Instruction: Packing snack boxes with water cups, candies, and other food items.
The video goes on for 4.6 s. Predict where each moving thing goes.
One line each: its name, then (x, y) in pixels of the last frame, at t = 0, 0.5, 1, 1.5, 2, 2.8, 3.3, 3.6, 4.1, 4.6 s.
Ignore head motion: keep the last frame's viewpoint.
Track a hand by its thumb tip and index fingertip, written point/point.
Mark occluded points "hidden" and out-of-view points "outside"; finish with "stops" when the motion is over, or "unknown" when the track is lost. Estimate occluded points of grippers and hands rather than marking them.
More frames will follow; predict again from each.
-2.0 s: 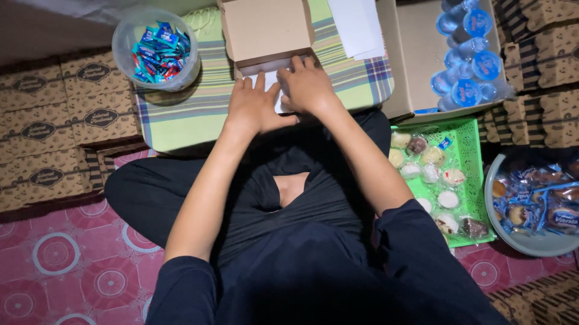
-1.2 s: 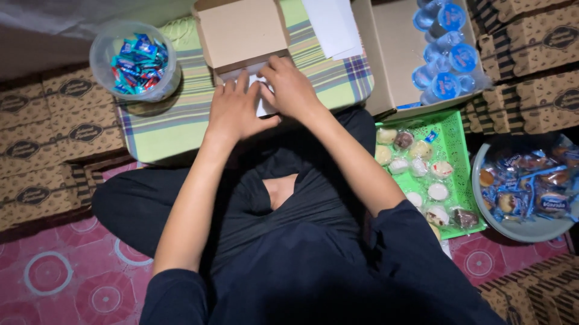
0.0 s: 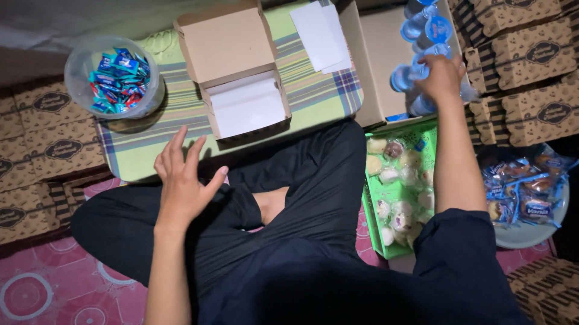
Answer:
clear water cup with blue lid: (406, 78) (407, 55) (264, 149) (228, 174) (248, 181) (242, 178) (255, 179) (265, 178) (266, 163) (231, 128)
left hand: (225, 170)/(205, 136) (234, 166)/(222, 140) (296, 180)/(246, 119) (257, 183)/(210, 145) (271, 188)/(240, 156) (264, 182)/(233, 152) (281, 190)/(247, 155) (291, 196)/(257, 155) (270, 181)/(252, 150) (223, 132)/(211, 111)
right hand: (420, 83)/(421, 64) (408, 71)/(425, 51) (289, 157)/(288, 125) (351, 118)/(351, 105) (298, 147)/(286, 144) (388, 87)/(382, 80) (357, 114)/(355, 101) (277, 195)/(271, 158) (273, 180)/(273, 145) (241, 132)/(243, 101)

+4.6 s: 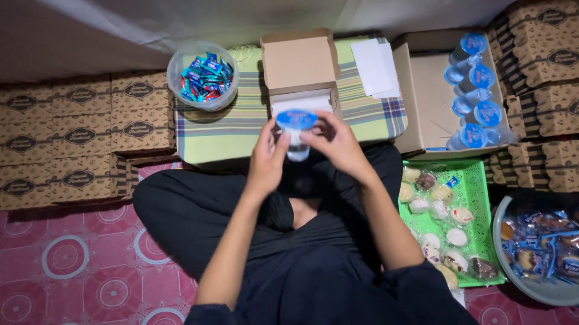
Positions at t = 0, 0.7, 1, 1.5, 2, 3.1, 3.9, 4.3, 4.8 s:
clear water cup with blue lid: (297, 132) (289, 119) stops
left hand: (291, 133)/(281, 116) (288, 139)/(269, 108) (289, 146)/(270, 110) (288, 147)/(271, 110) (284, 150)/(270, 113) (279, 150)/(269, 122) stops
right hand: (302, 137)/(308, 113) (294, 111)/(298, 100) (293, 113)/(297, 102) (293, 118)/(298, 99) (356, 112)/(355, 105) (440, 123)/(445, 127) (497, 138)/(499, 133) (502, 138)/(504, 130) (495, 137)/(498, 131)

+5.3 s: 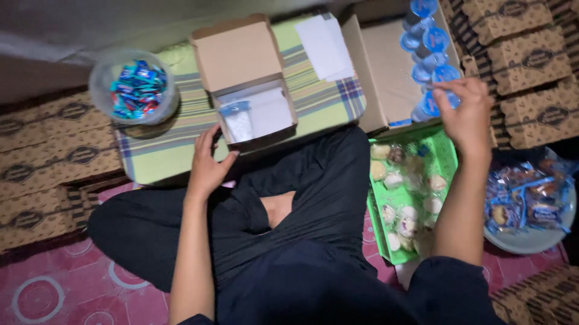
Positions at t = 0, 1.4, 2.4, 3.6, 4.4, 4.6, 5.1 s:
thin clear straw: (434, 87) (255, 95) (243, 98) hidden hidden hidden hidden
left hand: (235, 154)/(219, 125) (236, 156)/(219, 124) (235, 156)/(219, 125) (225, 152)/(218, 120) (143, 84)/(144, 76) (139, 69)/(132, 64) (143, 57)/(135, 65)
right hand: (437, 95)/(437, 88) (267, 88)/(262, 86) (265, 87)/(262, 93) (299, 85)/(297, 81) (295, 84)/(294, 81) stops

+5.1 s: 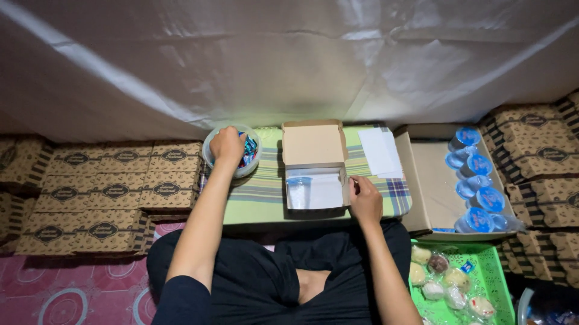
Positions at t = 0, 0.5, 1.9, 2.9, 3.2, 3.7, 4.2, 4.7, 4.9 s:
blue wrapped candy: (242, 135) (239, 134) (294, 213) (296, 214) (296, 217) (295, 222) (293, 219) (291, 215) (302, 192)
left hand: (243, 136)/(235, 140) (241, 135)/(241, 137) (295, 222)/(293, 212) (291, 219)/(289, 213) (289, 219)/(288, 215) (286, 221)/(287, 219) (284, 218)/(286, 217) (281, 216)/(284, 213) (280, 215)/(283, 211)
right hand: (350, 181)/(350, 179) (350, 181)/(351, 179) (298, 218)/(297, 209) (305, 216)/(303, 215) (307, 216)/(303, 218) (304, 219)/(302, 220) (303, 218)/(304, 211) (304, 218)/(297, 212) (318, 198)/(312, 193)

